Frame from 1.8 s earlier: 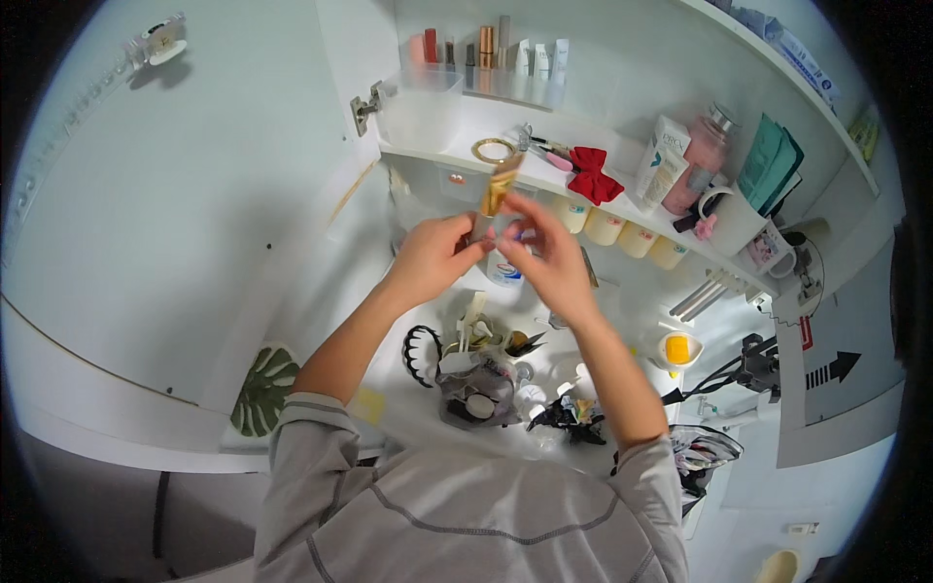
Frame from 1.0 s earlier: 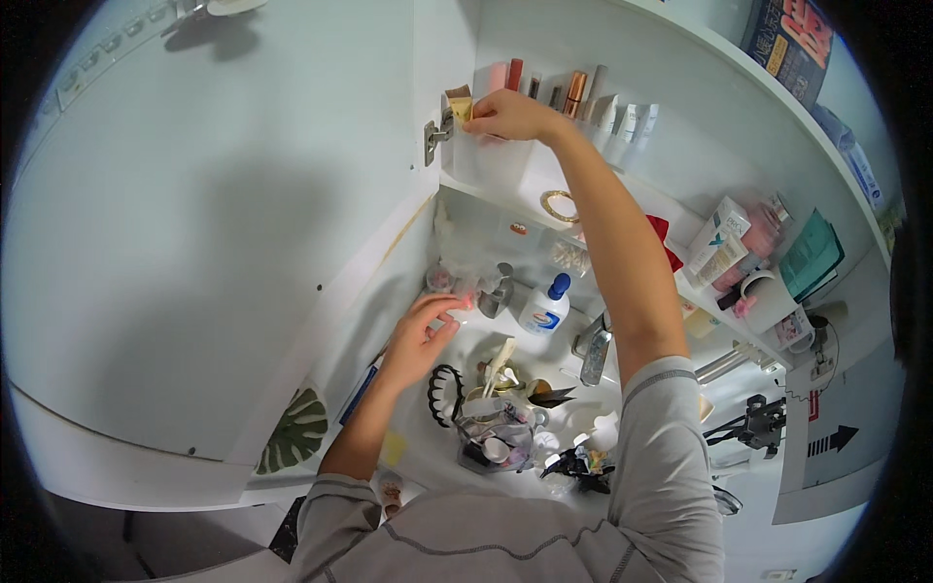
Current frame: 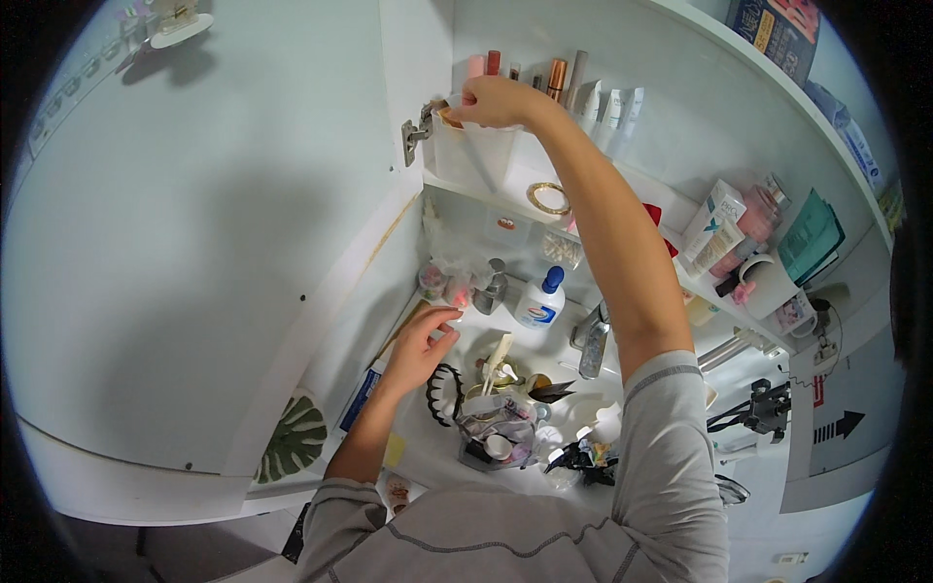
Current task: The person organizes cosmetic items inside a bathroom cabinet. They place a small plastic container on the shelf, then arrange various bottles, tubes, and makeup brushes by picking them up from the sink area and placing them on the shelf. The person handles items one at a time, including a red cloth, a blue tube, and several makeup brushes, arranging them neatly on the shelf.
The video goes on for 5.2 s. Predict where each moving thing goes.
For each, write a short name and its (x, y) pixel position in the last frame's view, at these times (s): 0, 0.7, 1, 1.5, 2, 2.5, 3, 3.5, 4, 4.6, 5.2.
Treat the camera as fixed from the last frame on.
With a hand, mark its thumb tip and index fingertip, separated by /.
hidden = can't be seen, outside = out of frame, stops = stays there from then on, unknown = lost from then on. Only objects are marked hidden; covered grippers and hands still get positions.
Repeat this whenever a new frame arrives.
gold cosmetic tube: (449, 117) (462, 89) (446, 102) (557, 308) (617, 470) (587, 463) (595, 429) (597, 389) (652, 309) (720, 154) (713, 143)
small clear divided organizer: hidden hidden hidden hidden hidden (488, 404) (507, 413) (540, 413) (582, 351) (653, 181) (645, 166)
left hand: (453, 336)/(460, 315) (460, 342)/(467, 322) (459, 343)/(466, 323) (462, 364)/(466, 347) (515, 446)/(528, 429) (499, 441)/(510, 418) (490, 424)/(488, 405) (517, 427)/(521, 401) (553, 362)/(560, 332) (644, 195)/(640, 179) (634, 189)/(633, 163)
right hand: (448, 120)/(474, 119) (445, 106)/(456, 86) (437, 115)/(444, 91) (690, 197)/(704, 157) (616, 474)/(635, 455) (584, 467)/(600, 449) (594, 432)/(609, 413) (581, 407)/(595, 376) (630, 381)/(649, 352) (675, 197)/(678, 187) (664, 159)/(665, 160)

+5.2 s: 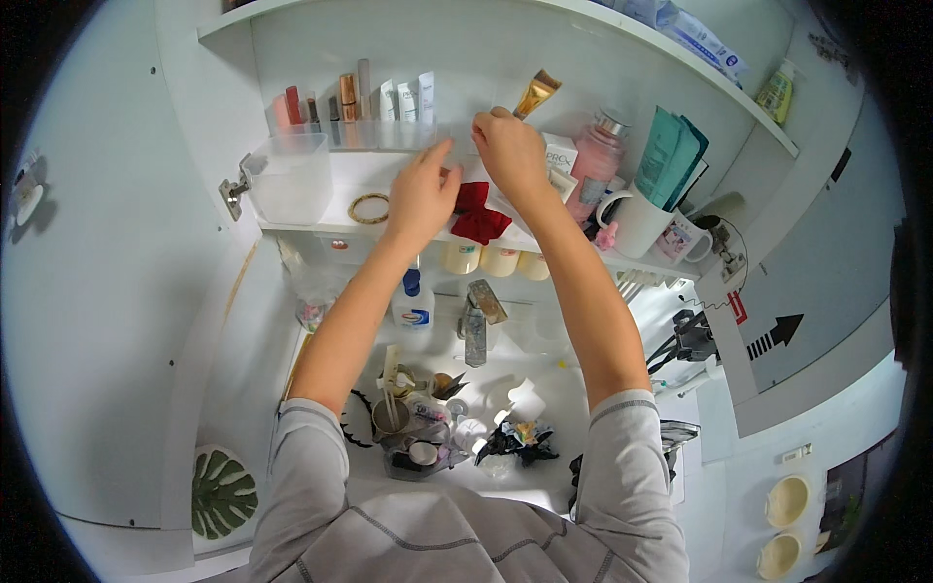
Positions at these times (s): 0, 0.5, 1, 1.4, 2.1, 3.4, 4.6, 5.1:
gold cosmetic tube: (531, 99) (519, 95) (513, 102) (510, 101) (509, 385) hidden (444, 431) (444, 431)
small clear divided organizer: (462, 146) (452, 132) (459, 134) (465, 134) hidden (443, 467) (344, 518) (357, 525)
left hand: (454, 172)/(450, 147) (486, 199)/(473, 152) (485, 194)/(468, 148) (474, 190)/(464, 146) (470, 123)/(471, 117) (432, 472)/(426, 467) (307, 490)/(338, 510) (328, 490)/(363, 514)
right hand: (481, 132)/(484, 133) (472, 125)/(472, 124) (599, 93)/(589, 85) (506, 131)/(502, 118) (515, 403)/(496, 396) (450, 482)/(441, 438) (497, 464)/(497, 454) (513, 408)/(502, 394)

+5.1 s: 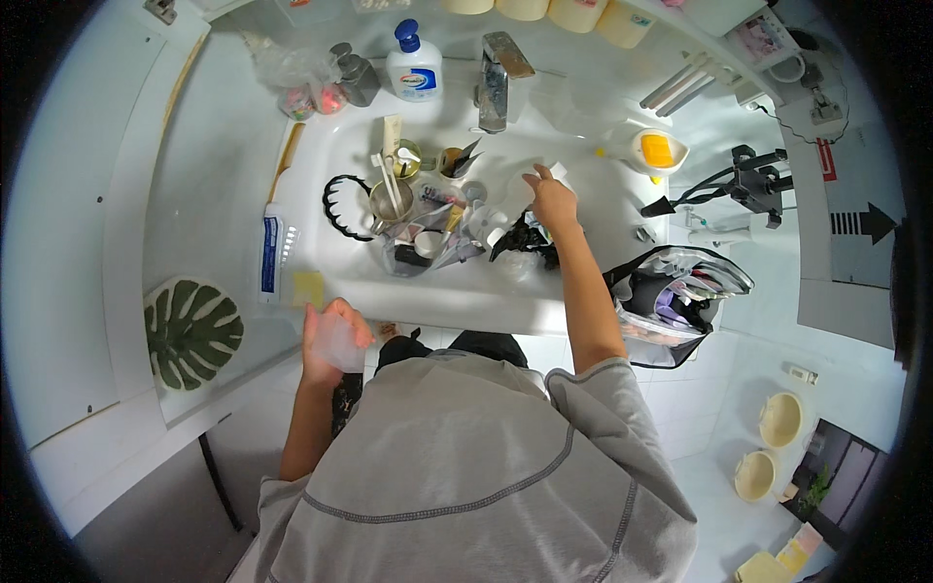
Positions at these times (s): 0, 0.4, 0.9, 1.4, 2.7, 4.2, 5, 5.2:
small clear divided organizer: (340, 343) (343, 349) (339, 351) (338, 335) (358, 299) hidden (438, 291) (440, 296)
large translucent plastic container: outside outside outside outside (449, 212) (531, 209) (528, 211) (533, 224)
clear adhesive pad: hidden hidden hidden hidden (380, 246) hidden hidden (562, 309)
left hand: (305, 301)/(347, 327) (314, 310)/(352, 333) (310, 315)/(345, 335) (312, 297)/(344, 322) (390, 276)/(338, 178) (475, 267)/(457, 161) (466, 257)/(459, 143) (467, 264)/(464, 149)
right hand: (540, 197)/(527, 180) (542, 203)/(530, 186) (543, 208)/(534, 178) (480, 80)/(468, 50) (501, 319)/(452, 293) (549, 269)/(547, 242) (544, 329)/(525, 290) (573, 342)/(541, 303)

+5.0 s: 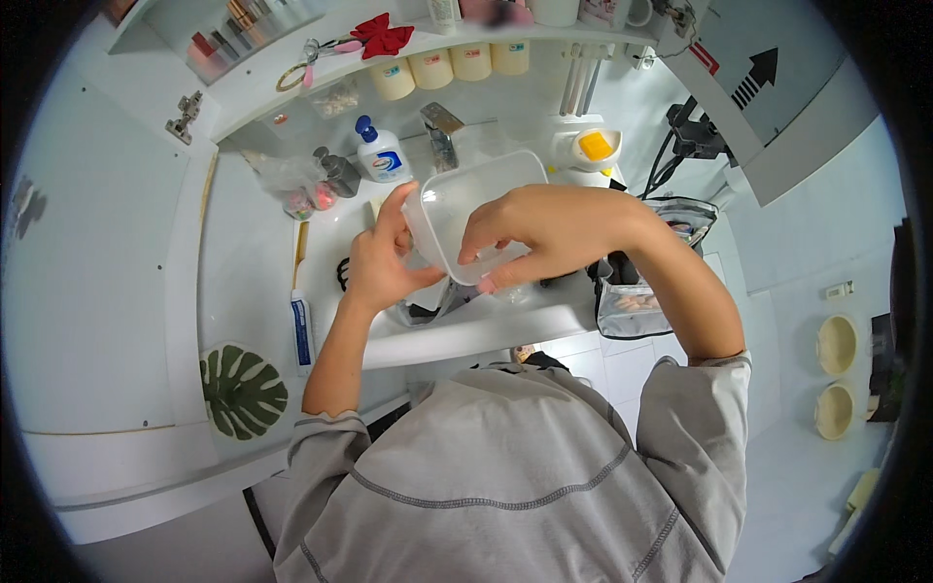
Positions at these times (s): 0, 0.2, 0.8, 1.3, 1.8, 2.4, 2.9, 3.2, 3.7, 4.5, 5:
small clear divided organizer: (427, 296) (429, 298) (426, 304) (480, 314) (510, 320) (484, 321) (469, 336) (483, 329) (447, 349) (456, 358) (460, 354)
large translucent plastic container: (478, 219) (481, 224) (482, 240) (484, 247) (542, 264) (529, 263) stops
clear adhesive pad: hidden (500, 256) (489, 275) (510, 286) (525, 295) (531, 255) (470, 252) (470, 241) (482, 272) (486, 279) (488, 283)
left hand: (443, 268)/(408, 184) (445, 271)/(411, 186) (442, 282)/(413, 202) (465, 298)/(433, 219) (529, 300)/(502, 264) (509, 260)/(531, 267) (467, 273)/(476, 238) (483, 270)/(474, 232) (477, 290)/(502, 255) (499, 293)/(517, 288) (498, 286)/(516, 278)
right hand: (496, 279)/(477, 260) (521, 279)/(482, 256) (516, 282)/(493, 270) (494, 251)/(488, 244) (541, 307)/(542, 302) (550, 271)/(548, 253) (507, 264)/(494, 247) (501, 267)/(483, 245) (501, 314)/(502, 288) (510, 317)/(522, 294) (505, 304)/(518, 288)

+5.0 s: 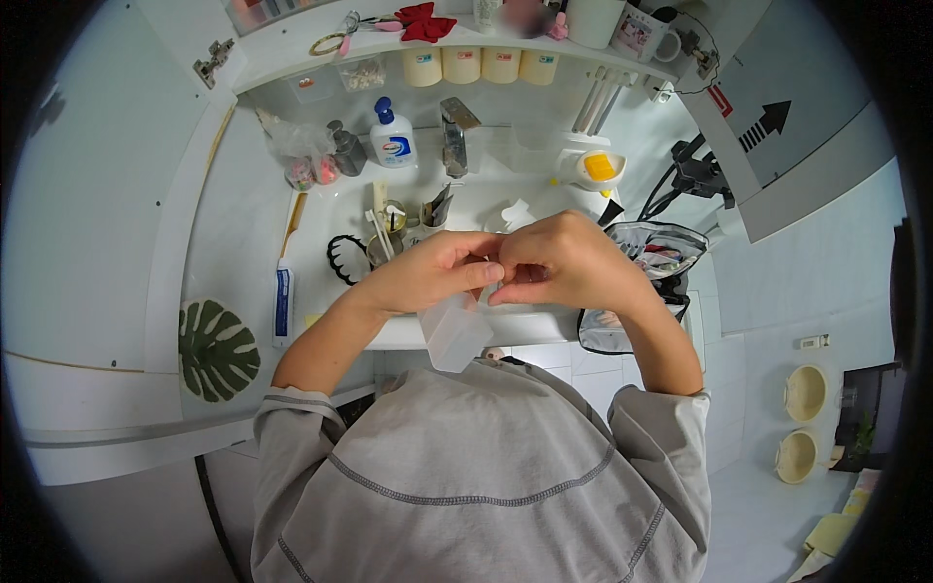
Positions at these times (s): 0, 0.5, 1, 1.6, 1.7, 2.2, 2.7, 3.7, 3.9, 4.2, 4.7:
small clear divided organizer: (455, 334) (450, 339) (447, 322) (452, 302) (450, 302) (424, 305) (393, 295) (398, 326) (406, 325) (417, 322) (432, 320)
clear adhesive pad: (493, 268) (490, 263) (486, 257) (481, 236) (482, 235) (471, 257) (438, 242) (456, 272) (455, 263) (464, 253) (471, 244)
left hand: (503, 271)/(519, 269) (504, 278)/(521, 278) (494, 257)/(514, 254) (487, 243)/(511, 218) (482, 248)/(505, 221) (450, 265)/(479, 246) (420, 244)/(451, 224) (435, 284)/(466, 261) (442, 287)/(469, 254) (451, 277)/(475, 233) (467, 275)/(487, 223)
right hand: (506, 291)/(521, 277) (509, 307)/(519, 286) (498, 289)/(519, 268) (499, 253)/(507, 248) (501, 253)/(508, 249) (533, 234)/(535, 232) (516, 295)/(526, 283) (480, 265)/(477, 252) (475, 254)/(470, 233) (476, 246)/(467, 209) (482, 246)/(486, 228)

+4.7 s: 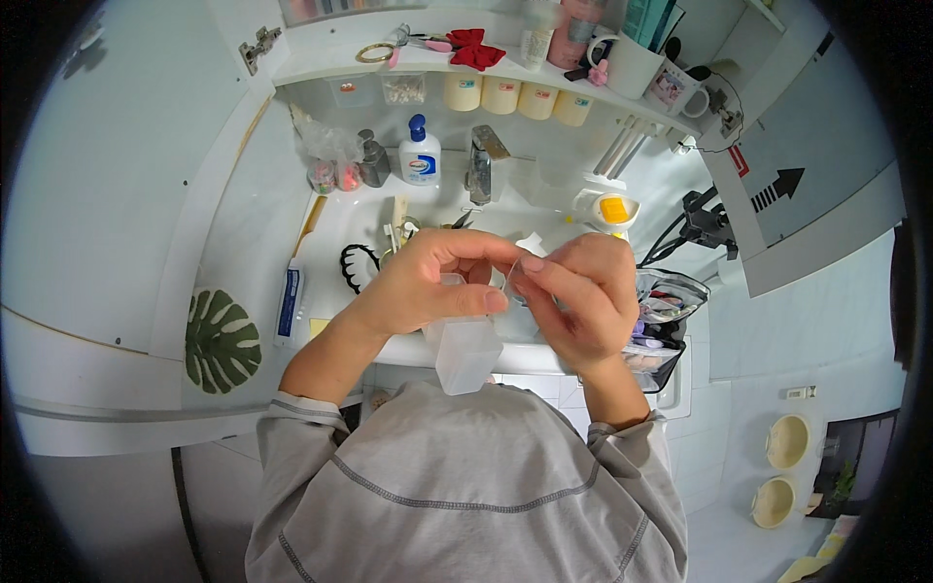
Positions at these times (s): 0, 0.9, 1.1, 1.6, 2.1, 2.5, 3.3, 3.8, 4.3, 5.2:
small clear divided organizer: (464, 345) (471, 340) (475, 334) (479, 322) (477, 308) (479, 304) (469, 296) (418, 296) (422, 307) (427, 256)
clear adhesive pad: (510, 278) (519, 273) (521, 269) (522, 271) (519, 255) (520, 250) (503, 240) (481, 240) (477, 250) hidden
left hand: (503, 307)/(525, 260) (510, 302)/(525, 249) (511, 300)/(532, 242) (494, 294)/(532, 239) (493, 284)/(528, 223) (496, 279)/(525, 222) (486, 256)/(506, 200) (433, 222)/(479, 216) (446, 226)/(507, 237) (403, 184)/(468, 191)
right hand: (519, 281)/(531, 268) (525, 275)/(540, 272) (525, 267)/(547, 255) (523, 296)/(531, 290) (522, 271)/(529, 261) (521, 271)/(530, 253) (541, 235)/(542, 236) (543, 289)/(541, 288) (504, 270)/(526, 209) (519, 300)/(595, 217)

